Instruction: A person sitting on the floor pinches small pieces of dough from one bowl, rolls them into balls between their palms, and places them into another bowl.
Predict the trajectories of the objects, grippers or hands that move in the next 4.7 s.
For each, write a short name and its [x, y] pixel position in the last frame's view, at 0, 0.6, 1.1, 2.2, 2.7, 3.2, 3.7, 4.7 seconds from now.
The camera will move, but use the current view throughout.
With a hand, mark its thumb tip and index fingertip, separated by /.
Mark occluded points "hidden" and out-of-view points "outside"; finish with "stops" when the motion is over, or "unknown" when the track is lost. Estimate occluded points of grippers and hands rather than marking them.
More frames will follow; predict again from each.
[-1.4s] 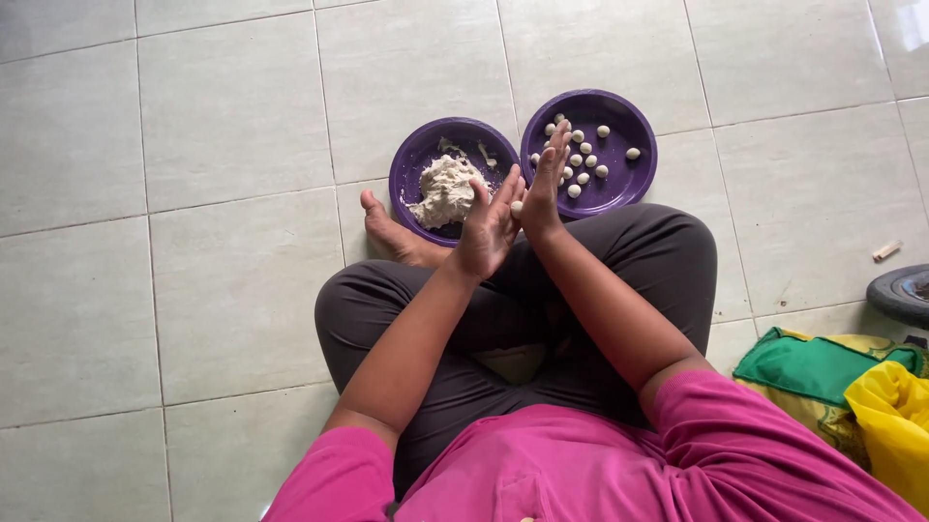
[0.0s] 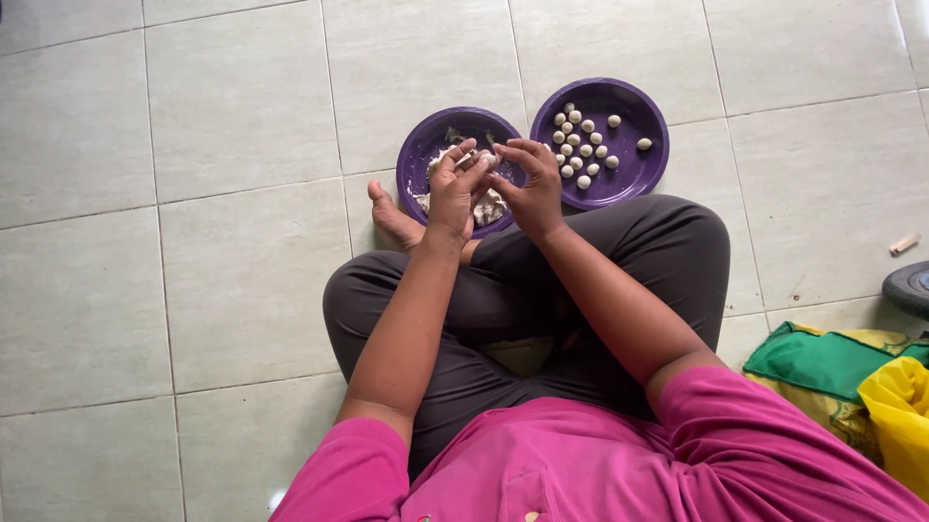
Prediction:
small white dough ball: [491, 161] [496, 165] [496, 166] [526, 151] [691, 100] [624, 151] hidden hidden
left hand: [486, 161]/[473, 140] [488, 150]/[486, 150] [504, 164]/[489, 149] [508, 155]/[508, 136] [639, 98]/[651, 96] [619, 125]/[611, 140] [628, 139]/[613, 140] [566, 149]/[560, 144]
right hand: [483, 176]/[496, 145] [487, 173]/[494, 150] [489, 172]/[496, 148] [514, 163]/[524, 133] [671, 121]/[672, 90] [621, 141]/[620, 148] [638, 146]/[641, 127] [614, 105]/[613, 124]

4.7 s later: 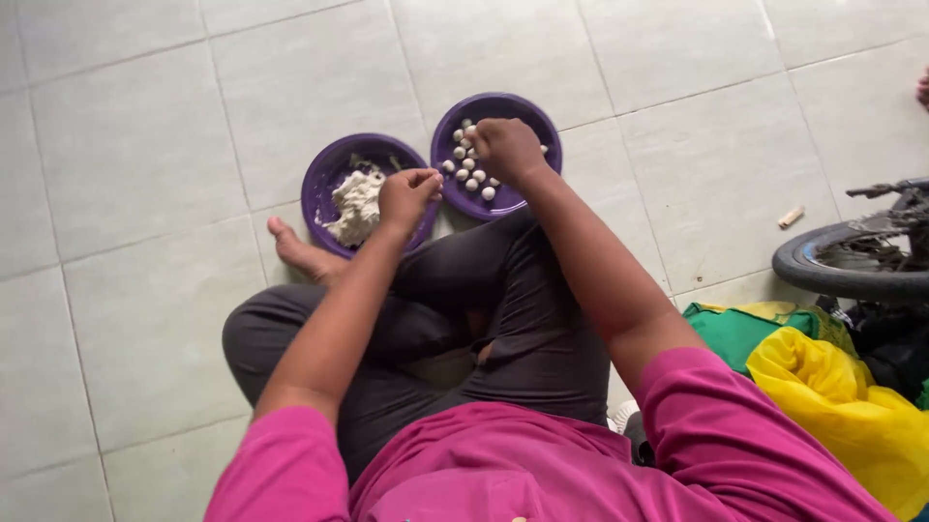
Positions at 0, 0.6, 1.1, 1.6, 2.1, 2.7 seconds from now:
left hand: [440, 176]/[436, 171] [327, 202]/[320, 196] [348, 216]/[341, 201] stops
right hand: [468, 131]/[474, 148] [359, 202]/[356, 193] [347, 208]/[340, 197] [348, 210]/[345, 202] stops

